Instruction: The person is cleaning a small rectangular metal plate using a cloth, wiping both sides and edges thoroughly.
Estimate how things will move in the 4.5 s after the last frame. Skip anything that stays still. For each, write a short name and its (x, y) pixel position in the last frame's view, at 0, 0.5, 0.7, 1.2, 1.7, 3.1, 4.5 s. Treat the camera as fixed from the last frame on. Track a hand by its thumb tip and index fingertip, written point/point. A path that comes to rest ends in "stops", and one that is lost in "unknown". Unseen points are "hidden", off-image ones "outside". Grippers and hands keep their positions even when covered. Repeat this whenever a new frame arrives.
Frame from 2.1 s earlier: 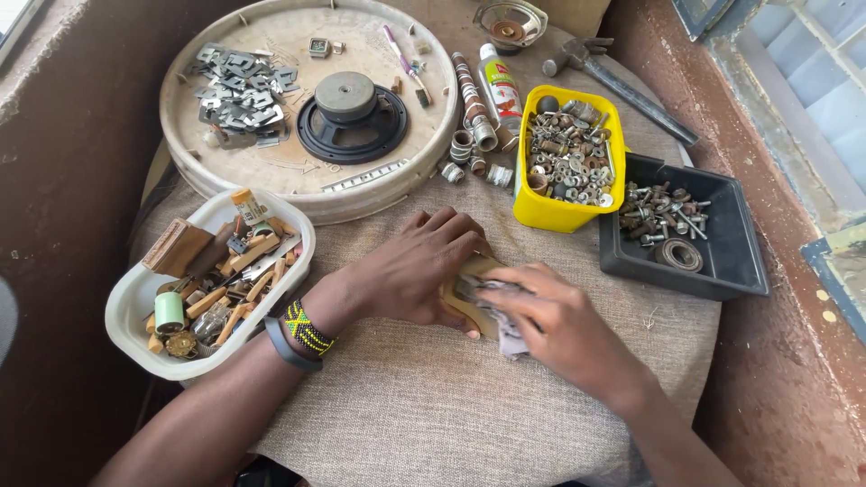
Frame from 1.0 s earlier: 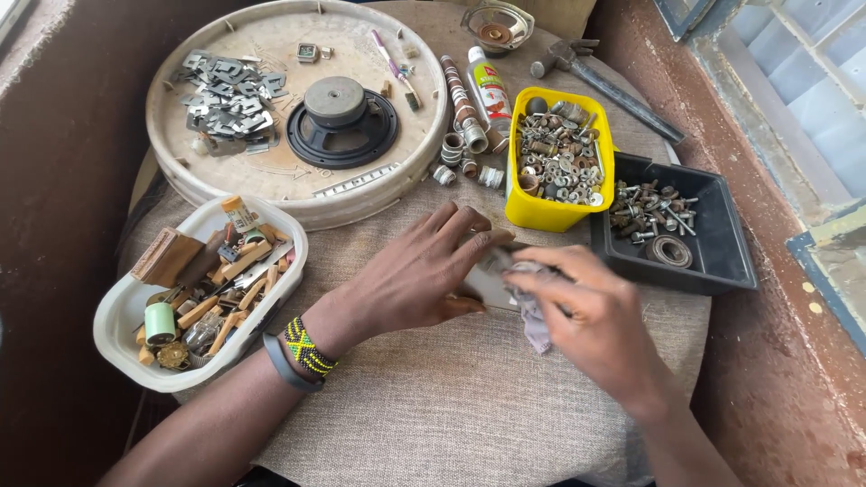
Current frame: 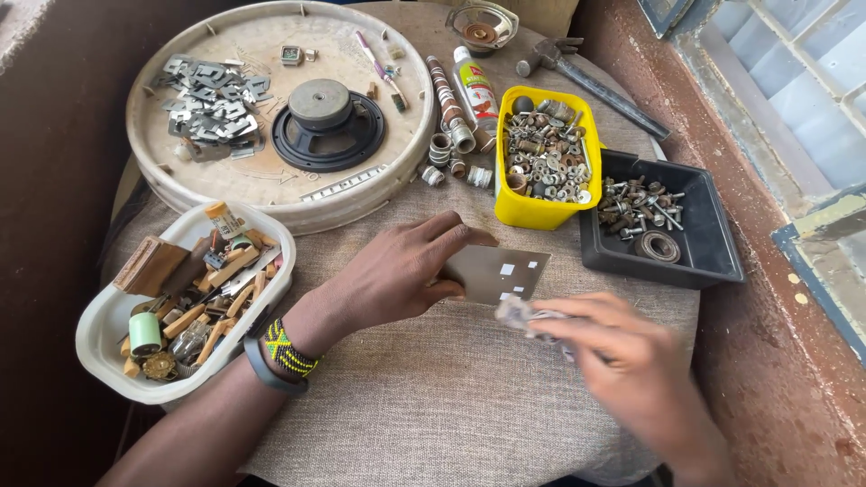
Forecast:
small rectangular metal plate with green label: (495, 275) (491, 304) (484, 310) (486, 307) (481, 308) (486, 303) (483, 311)
grey cleaning cloth: (534, 322) (568, 322) (532, 324) (481, 314) (509, 307) (481, 296) (518, 291)
left hand: (463, 296)/(490, 240) (451, 351)/(499, 311) (455, 397)/(499, 293) (456, 371)/(496, 260) (457, 370)/(489, 241) (455, 366)/(485, 241) (455, 371)/(488, 248)
right hand: (567, 338)/(533, 323) (571, 317)/(552, 298) (543, 338)/(510, 306) (529, 356)/(466, 317) (514, 341)/(470, 298) (463, 336)/(458, 266) (525, 331)/(482, 286)

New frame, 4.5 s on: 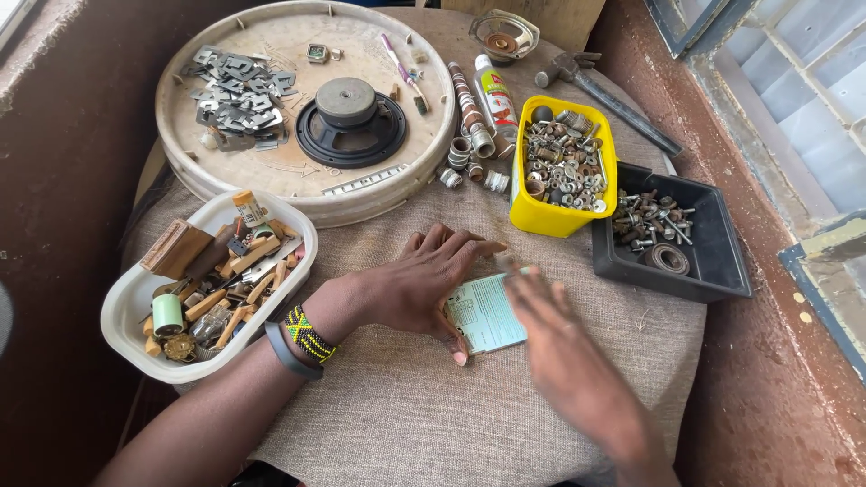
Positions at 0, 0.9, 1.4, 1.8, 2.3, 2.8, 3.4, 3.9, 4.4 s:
grey cleaning cloth: (530, 295) (532, 290) (550, 293) (528, 285) (534, 294) (510, 328) (496, 311) (504, 324) (513, 353)
right hand: (536, 333)/(494, 288) (542, 340)/(503, 279) (552, 335)/(520, 273) (535, 331)/(502, 269) (544, 342)/(501, 273) (511, 356)/(467, 291) (510, 337)/(480, 262) (513, 358)/(471, 287) (532, 399)/(473, 301)

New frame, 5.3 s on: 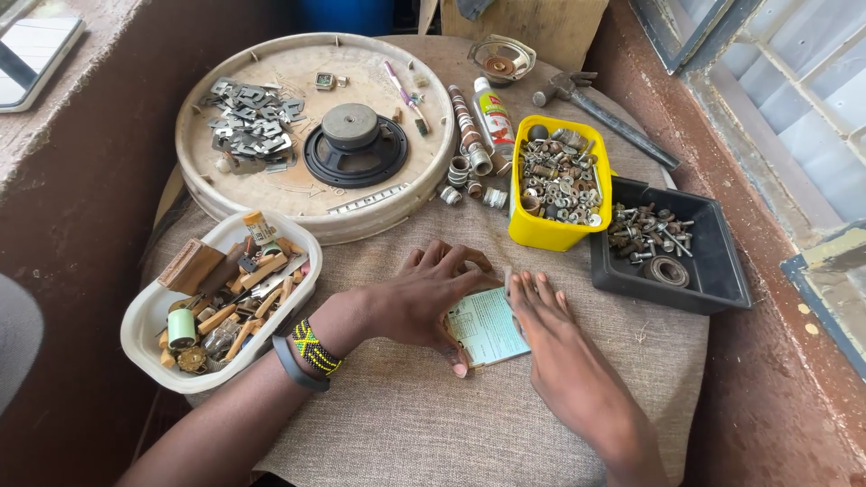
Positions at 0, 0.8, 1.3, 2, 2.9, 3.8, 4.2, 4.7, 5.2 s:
grey cleaning cloth: (528, 311) (536, 330) (535, 317) (540, 336) (543, 316) (554, 359) (546, 332) (557, 353) (547, 359)
right hand: (544, 344)/(513, 274) (548, 353)/(513, 292) (545, 350)/(515, 290) (558, 356)/(526, 292) (557, 342)/(524, 282) (580, 391)/(541, 325) (557, 352)/(528, 292) (570, 371)/(533, 310) (583, 418)/(535, 351)

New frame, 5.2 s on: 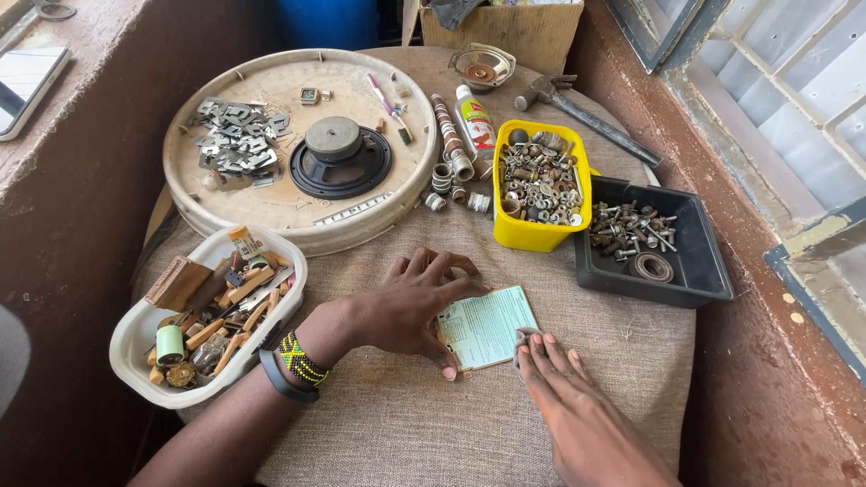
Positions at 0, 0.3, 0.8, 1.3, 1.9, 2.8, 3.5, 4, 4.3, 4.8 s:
small rectangular metal plate with green label: (487, 327) (492, 323) (495, 326) (499, 328) (534, 312) (536, 298) (558, 325) (499, 300) (507, 306) (499, 296)
grey cleaning cloth: (534, 357) (515, 364) (525, 365) (530, 310) (543, 352) (602, 321) (625, 354) (565, 282) (556, 278) (572, 264)
left hand: (455, 382)/(490, 293) (454, 373)/(490, 293) (456, 383)/(492, 292) (501, 333)/(500, 293) (519, 324)/(518, 329) (517, 301)/(527, 269) (528, 335)/(522, 263) (479, 281)/(543, 280) (490, 270)/(553, 308) (476, 273)/(543, 276)
right hand: (572, 414)/(521, 349) (521, 396)/(459, 330) (552, 402)/(471, 336) (553, 365)/(518, 288) (527, 341)/(550, 257) (586, 258)/(558, 240) (570, 266)/(573, 305) (565, 246)/(545, 245) (525, 252)/(523, 239) (558, 254)/(551, 234)

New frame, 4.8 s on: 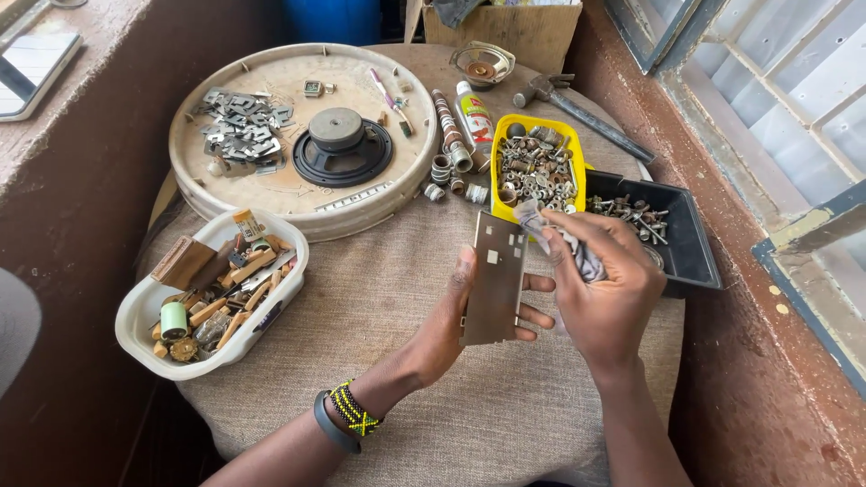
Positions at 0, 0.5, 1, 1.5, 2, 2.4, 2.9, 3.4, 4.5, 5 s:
small rectangular metal plate with green label: (494, 279) (458, 256) (458, 257) (466, 260) (465, 261) (464, 265) (473, 266) (472, 267) (458, 257) (473, 264)
grey cleaning cloth: (564, 248) (462, 272) (470, 265) (484, 269) (489, 272) (472, 275) (483, 276) (483, 242) (468, 269) (494, 269)
left hand: (472, 254)/(537, 262) (420, 227)/(507, 247) (421, 230)/(500, 233) (434, 236)/(508, 235) (432, 238)/(494, 222) (430, 238)/(499, 234) (436, 240)/(503, 237) (446, 240)/(485, 215) (428, 232)/(494, 237) (446, 245)/(508, 232)
right hand: (551, 239)/(544, 218) (469, 330)/(444, 270) (492, 329)/(462, 261) (506, 309)/(469, 248) (508, 301)/(471, 237) (491, 324)/(450, 264) (494, 332)/(462, 257) (496, 291)/(468, 229) (492, 311)/(463, 239) (518, 312)/(485, 236)

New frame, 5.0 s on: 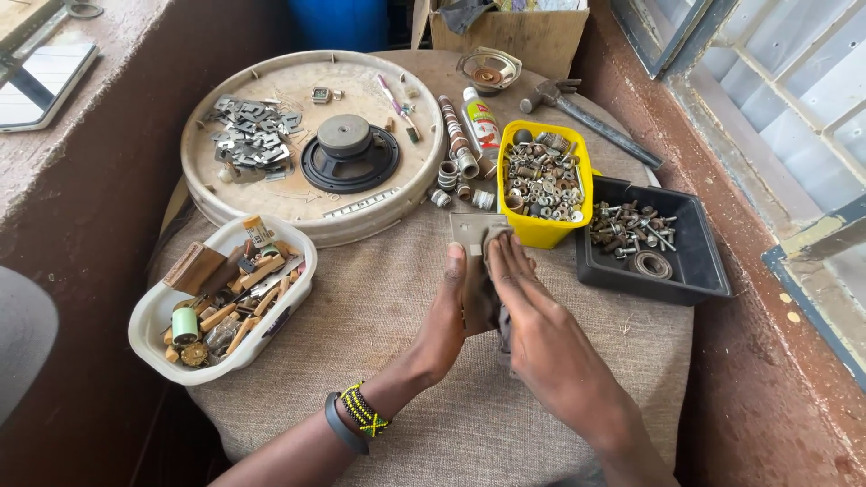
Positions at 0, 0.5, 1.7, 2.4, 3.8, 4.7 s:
small rectangular metal plate with green label: (478, 273) (468, 269) (492, 279) (487, 277) (499, 281) (486, 284)
grey cleaning cloth: (499, 277) (483, 284) (510, 284) (543, 288) (487, 269) (495, 268)
left hand: (451, 255)/(513, 240) (440, 250)/(518, 256) (464, 254)/(513, 224) (454, 257)/(504, 270) (462, 253)/(524, 251) (463, 258)/(514, 241)
right hand: (523, 321)/(490, 245) (507, 324)/(477, 254) (524, 326)/(509, 226) (572, 283)/(550, 213) (489, 312)/(480, 232) (510, 299)/(497, 220)

